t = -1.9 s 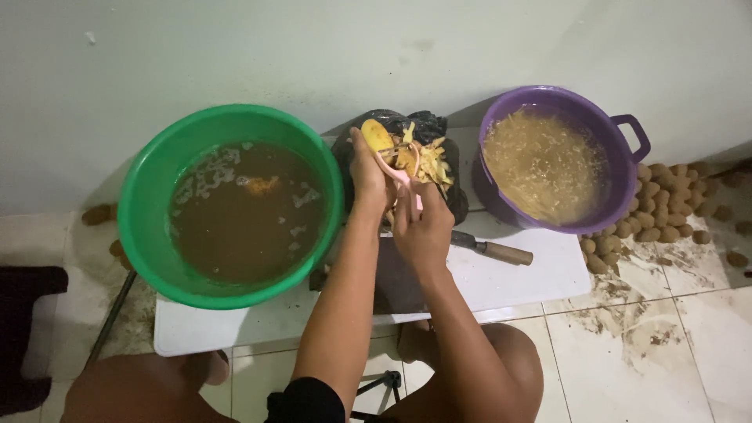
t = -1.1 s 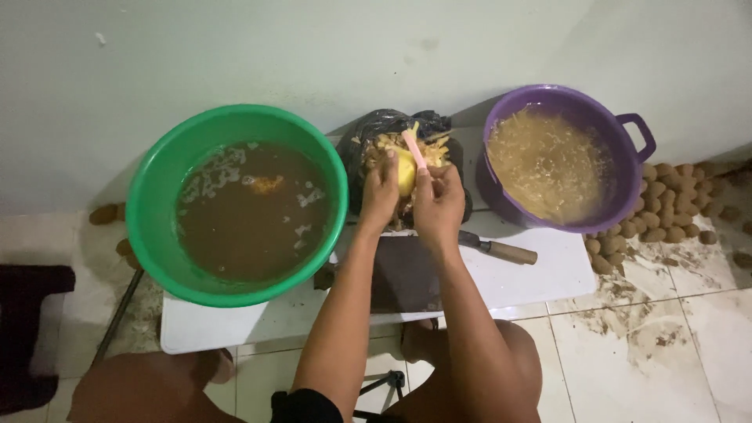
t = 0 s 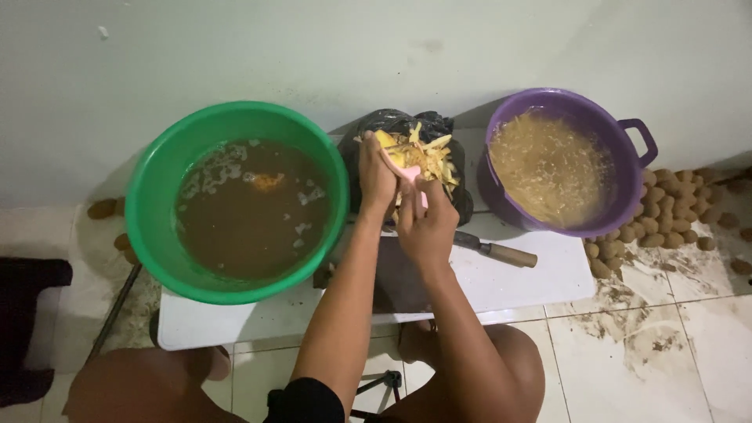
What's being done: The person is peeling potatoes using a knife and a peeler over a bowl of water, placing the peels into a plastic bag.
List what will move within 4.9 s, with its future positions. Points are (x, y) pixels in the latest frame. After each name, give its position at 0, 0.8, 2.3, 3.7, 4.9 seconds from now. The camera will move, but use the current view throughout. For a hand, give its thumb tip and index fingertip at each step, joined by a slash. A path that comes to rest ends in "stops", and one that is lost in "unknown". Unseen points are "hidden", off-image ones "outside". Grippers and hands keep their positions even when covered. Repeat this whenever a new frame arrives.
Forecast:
peeled yellow potato: (384, 143) (389, 160) (401, 175) (398, 151) (387, 146)
pink peeler: (409, 174) (417, 158) (424, 156) (427, 158) (407, 176)
left hand: (366, 135)/(379, 134) (384, 135)/(394, 141) (394, 151)/(410, 158) (390, 145)/(387, 141) (380, 144)/(384, 150)
right hand: (410, 188)/(414, 189) (427, 179)/(426, 182) (434, 173)/(429, 184) (435, 180)/(429, 183) (413, 188)/(414, 189)

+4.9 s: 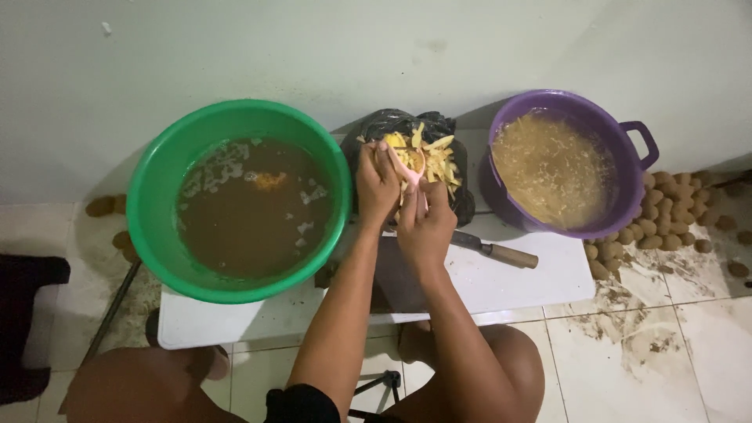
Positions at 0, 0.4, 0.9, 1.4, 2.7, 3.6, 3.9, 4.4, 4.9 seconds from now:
peeled yellow potato: (391, 146) (408, 178) (385, 160) (392, 163) (401, 176) (362, 165) (352, 189) (384, 159) (372, 146)
pink peeler: (411, 176) (415, 159) (410, 172) (412, 168) (440, 157) (442, 192) (445, 194) (424, 188) (459, 168)
left hand: (384, 144)/(388, 150) (396, 160)/(407, 173) (381, 142)/(394, 156) (387, 154)/(390, 158) (389, 152)/(411, 166) (338, 154)/(363, 153) (335, 166)/(354, 164) (408, 164)/(400, 139) (391, 153)/(390, 144)
right hand: (417, 189)/(418, 190) (431, 175)/(427, 183) (421, 187)/(421, 186) (422, 186)/(421, 186) (450, 180)/(441, 188) (447, 186)/(428, 193) (444, 180)/(431, 187) (427, 185)/(416, 194) (439, 179)/(426, 189)

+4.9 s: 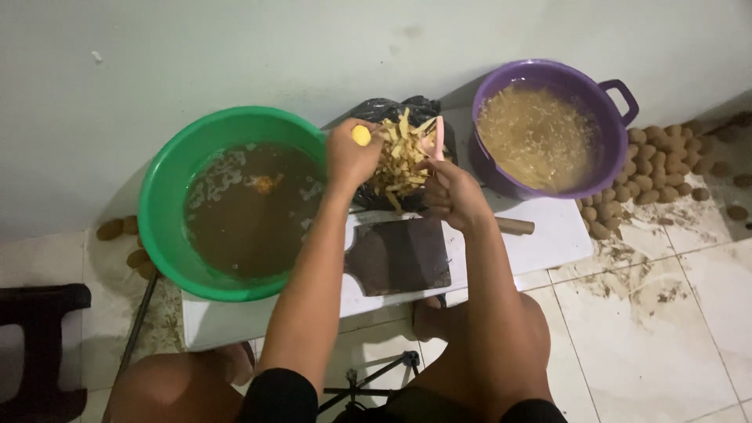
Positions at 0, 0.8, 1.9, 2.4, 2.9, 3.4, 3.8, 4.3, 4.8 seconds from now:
peeled yellow potato: (361, 136) hidden (367, 165) (387, 250) (388, 259) (383, 258) (385, 264) (392, 266) (397, 272)
pink peeler: (436, 143) (430, 180) (544, 210) (560, 239) stops
knife with wooden handle: (502, 224) (502, 224) (502, 224) (502, 224) (502, 224) (484, 236) (478, 261) (433, 313) (415, 312)
left hand: (380, 141)/(378, 132) (377, 198)/(381, 200) (394, 172)/(378, 160) (399, 246)/(379, 227) (407, 259)/(378, 242) (387, 261)/(370, 246) (390, 267)/(374, 249) (393, 267)/(379, 255) (399, 278)/(387, 262)
right hand: (428, 159)/(417, 170) (436, 195)/(433, 188) (552, 223)/(528, 219) (571, 247)/(572, 241) (517, 233)/(518, 219) (503, 243)/(505, 241) (496, 265)/(504, 264) (437, 329)/(437, 322) (417, 335)/(418, 320)

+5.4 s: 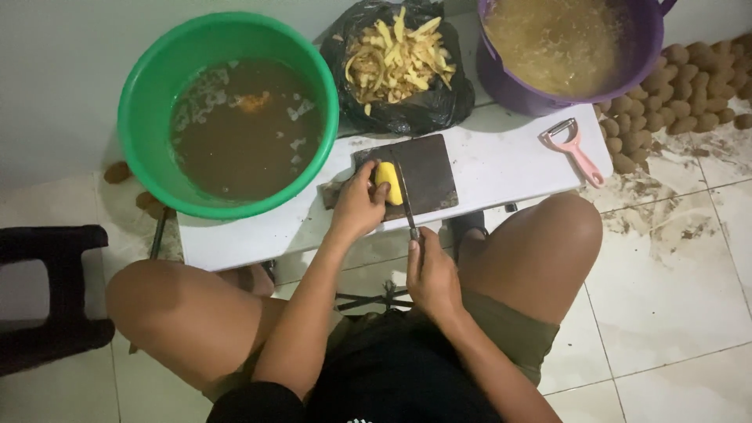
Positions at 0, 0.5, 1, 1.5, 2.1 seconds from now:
knife with wooden handle: (410, 219) (402, 221) (400, 220) (396, 211) (399, 207)
left hand: (388, 185)/(374, 165) (382, 185)/(373, 180) (383, 186)/(372, 182) (382, 185)/(372, 180) (384, 182)/(373, 168)
right hand: (414, 245)/(418, 233) (404, 248)/(412, 236) (400, 248)/(414, 243) (397, 237)/(408, 238) (404, 230)/(408, 234)

